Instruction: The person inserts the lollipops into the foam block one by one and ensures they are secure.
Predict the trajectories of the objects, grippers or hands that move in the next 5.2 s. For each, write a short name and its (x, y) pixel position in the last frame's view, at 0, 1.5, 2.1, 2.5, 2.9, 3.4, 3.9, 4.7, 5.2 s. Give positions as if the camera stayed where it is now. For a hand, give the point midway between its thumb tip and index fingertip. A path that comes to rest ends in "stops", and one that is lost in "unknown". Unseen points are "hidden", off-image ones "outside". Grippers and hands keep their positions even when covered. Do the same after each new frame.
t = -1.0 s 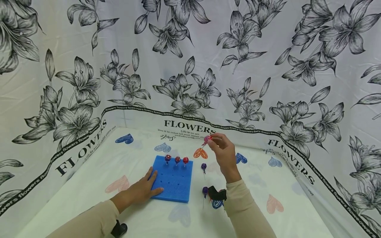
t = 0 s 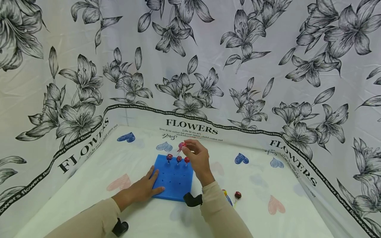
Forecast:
pink lollipop: (182, 146) (166, 164) stops
right hand: (179, 146) (161, 163) (160, 166) (164, 157) (185, 136) (198, 138) (201, 152) (202, 163) (200, 165)

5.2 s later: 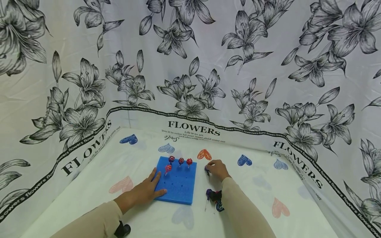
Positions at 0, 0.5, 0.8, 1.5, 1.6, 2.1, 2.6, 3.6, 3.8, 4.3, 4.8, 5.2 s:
purple lollipop: (207, 169) (205, 168) (199, 168) (199, 168) (199, 168) (207, 165) (213, 146) (194, 150) (187, 155) (181, 162) (179, 167) (177, 169)
right hand: (203, 167) (205, 165) (203, 165) (195, 166) (195, 167) (202, 162) (208, 145) (191, 151) (183, 155) (178, 163) (173, 167) (171, 169)

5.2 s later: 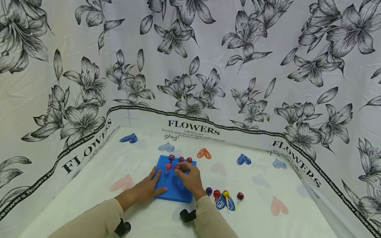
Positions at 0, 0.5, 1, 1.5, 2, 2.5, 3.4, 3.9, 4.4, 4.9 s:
dark red lollipop: (240, 196) (240, 196) (240, 196) (240, 196) (240, 196) (240, 196) (240, 196) (239, 196) (244, 190) (243, 170)
right hand: (171, 168) (172, 168) (182, 160) (205, 158) (231, 168) (239, 177) (240, 189) (236, 193) (242, 187) (244, 167)

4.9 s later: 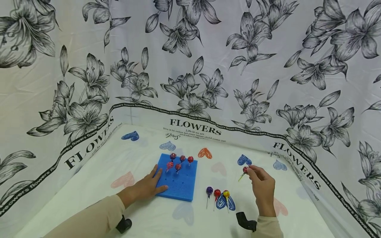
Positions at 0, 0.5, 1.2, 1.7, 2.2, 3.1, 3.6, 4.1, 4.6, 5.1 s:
dark red lollipop: (245, 171) (228, 156) (202, 149) (194, 155) (193, 164) (189, 169) stops
right hand: (246, 167) (228, 154) (200, 148) (192, 153) (189, 163) (185, 167) (186, 166) (197, 154) (218, 155) (227, 172)

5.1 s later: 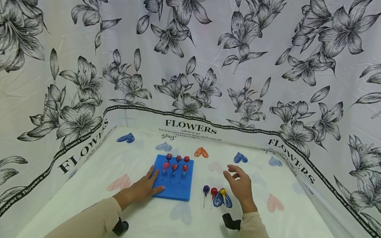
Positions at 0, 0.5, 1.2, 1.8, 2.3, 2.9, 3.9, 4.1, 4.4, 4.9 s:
yellow lollipop: (223, 192) (223, 192) (222, 192) (226, 182) (223, 171) (213, 163) (176, 163) (172, 165) (167, 169) (165, 172)
right hand: (222, 170) (219, 182) (217, 191) (220, 180) (218, 169) (208, 161) (171, 161) (168, 164) (162, 168) (159, 172)

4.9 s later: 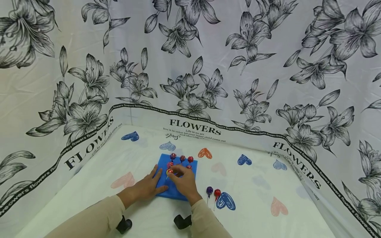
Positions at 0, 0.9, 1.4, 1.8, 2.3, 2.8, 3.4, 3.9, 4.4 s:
bright red lollipop: (217, 193) (217, 193) (217, 193) (217, 193) (217, 193) (217, 193) (217, 193) (220, 190) (225, 173)
right hand: (164, 171) (162, 174) (190, 160) (215, 158) (219, 173) (216, 183) (212, 192) (216, 189) (222, 172)

